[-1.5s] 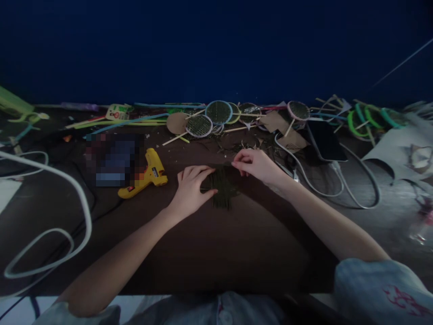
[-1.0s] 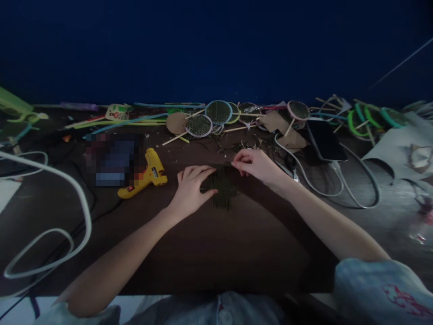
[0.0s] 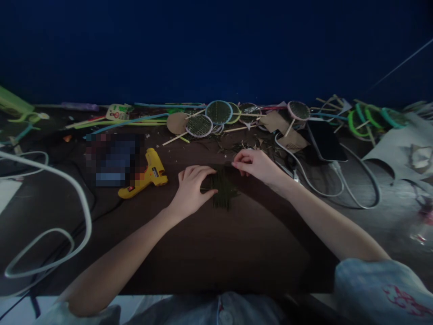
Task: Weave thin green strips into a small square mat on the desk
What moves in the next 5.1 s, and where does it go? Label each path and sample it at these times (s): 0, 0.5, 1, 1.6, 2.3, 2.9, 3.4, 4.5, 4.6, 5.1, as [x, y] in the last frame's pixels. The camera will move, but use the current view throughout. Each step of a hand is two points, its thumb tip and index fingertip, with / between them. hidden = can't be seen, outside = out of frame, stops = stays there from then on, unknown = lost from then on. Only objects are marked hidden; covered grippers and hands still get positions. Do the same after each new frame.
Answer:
right hand: [232, 165]/[236, 166] [232, 165]/[236, 166] [232, 164]/[235, 166] [231, 164]/[235, 166] [230, 164]/[236, 167] [225, 173]/[232, 174] [226, 175]/[231, 176] [226, 182]/[230, 181] stops

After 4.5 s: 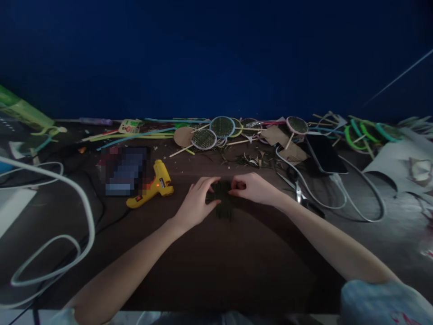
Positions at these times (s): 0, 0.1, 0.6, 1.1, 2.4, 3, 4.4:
left hand: [216, 200]/[220, 181] [216, 200]/[220, 181] [216, 200]/[220, 181] [217, 201]/[218, 183] [216, 196]/[219, 194] stops
right hand: [231, 193]/[235, 192] [230, 192]/[235, 192] [230, 191]/[234, 192] [231, 192]/[235, 192] [221, 193]/[220, 194] [226, 189]/[220, 182] [225, 196]/[219, 197]

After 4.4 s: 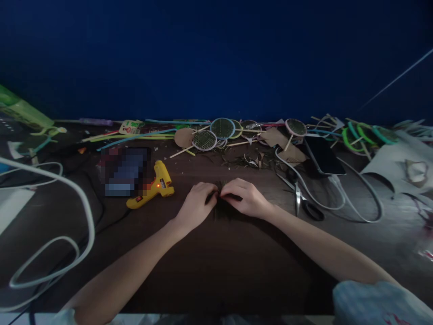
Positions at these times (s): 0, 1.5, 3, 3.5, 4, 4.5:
right hand: [225, 196]/[220, 198] [232, 182]/[236, 188] [233, 193]/[238, 195] [233, 191]/[239, 193] stops

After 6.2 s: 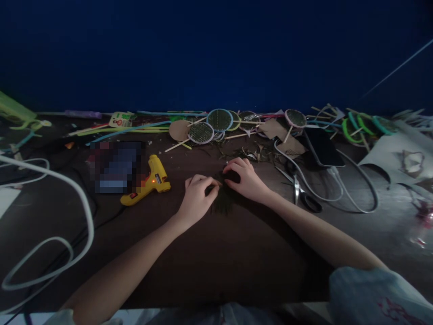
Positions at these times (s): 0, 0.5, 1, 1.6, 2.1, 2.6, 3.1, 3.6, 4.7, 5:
left hand: [216, 188]/[219, 189] [216, 188]/[219, 188] [215, 186]/[219, 187] [215, 184]/[220, 187] [216, 184]/[219, 186] [222, 195]/[222, 183] [218, 195]/[218, 176] [221, 196]/[222, 177] [222, 190]/[220, 190] [221, 190]/[220, 191]
right hand: [228, 180]/[225, 175] [229, 180]/[224, 177] [228, 182]/[229, 181] [232, 183]/[236, 186] [231, 192]/[232, 195] [228, 181]/[230, 181] [232, 184]/[231, 179] [230, 186]/[231, 181] [225, 186]/[226, 183] [229, 184]/[225, 182]

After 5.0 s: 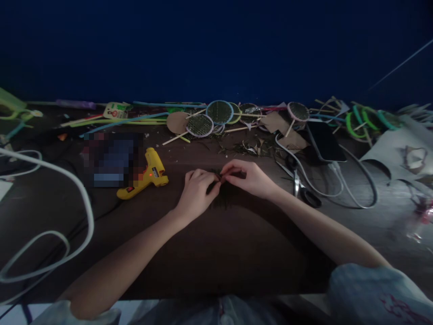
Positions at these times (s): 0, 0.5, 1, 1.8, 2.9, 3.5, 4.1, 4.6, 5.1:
left hand: [219, 184]/[219, 186] [217, 185]/[218, 187] [215, 184]/[219, 185] [221, 186]/[223, 181] [219, 190]/[223, 182] [222, 186]/[224, 182] [220, 184]/[223, 183] [224, 196]/[222, 184] [225, 196]/[222, 183]
right hand: [228, 178]/[223, 176] [229, 174]/[226, 170] [229, 176]/[226, 171] [229, 184]/[231, 185] [230, 175]/[231, 174] [229, 177]/[225, 173] [234, 169]/[231, 167] [228, 176]/[229, 173] [228, 172]/[232, 172]

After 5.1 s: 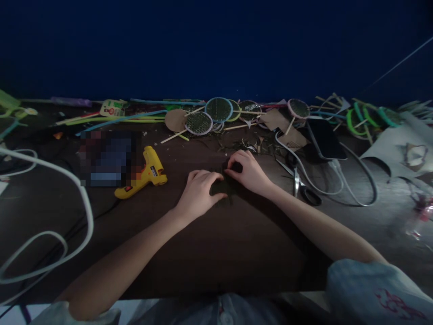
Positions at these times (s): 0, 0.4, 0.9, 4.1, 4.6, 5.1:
left hand: [224, 195]/[221, 182] [224, 195]/[221, 178] [224, 195]/[223, 173] [219, 197]/[228, 187] [216, 192]/[223, 185] [211, 194]/[220, 195]
right hand: [227, 170]/[231, 170] [229, 182]/[232, 180] [226, 170]/[229, 170] unknown

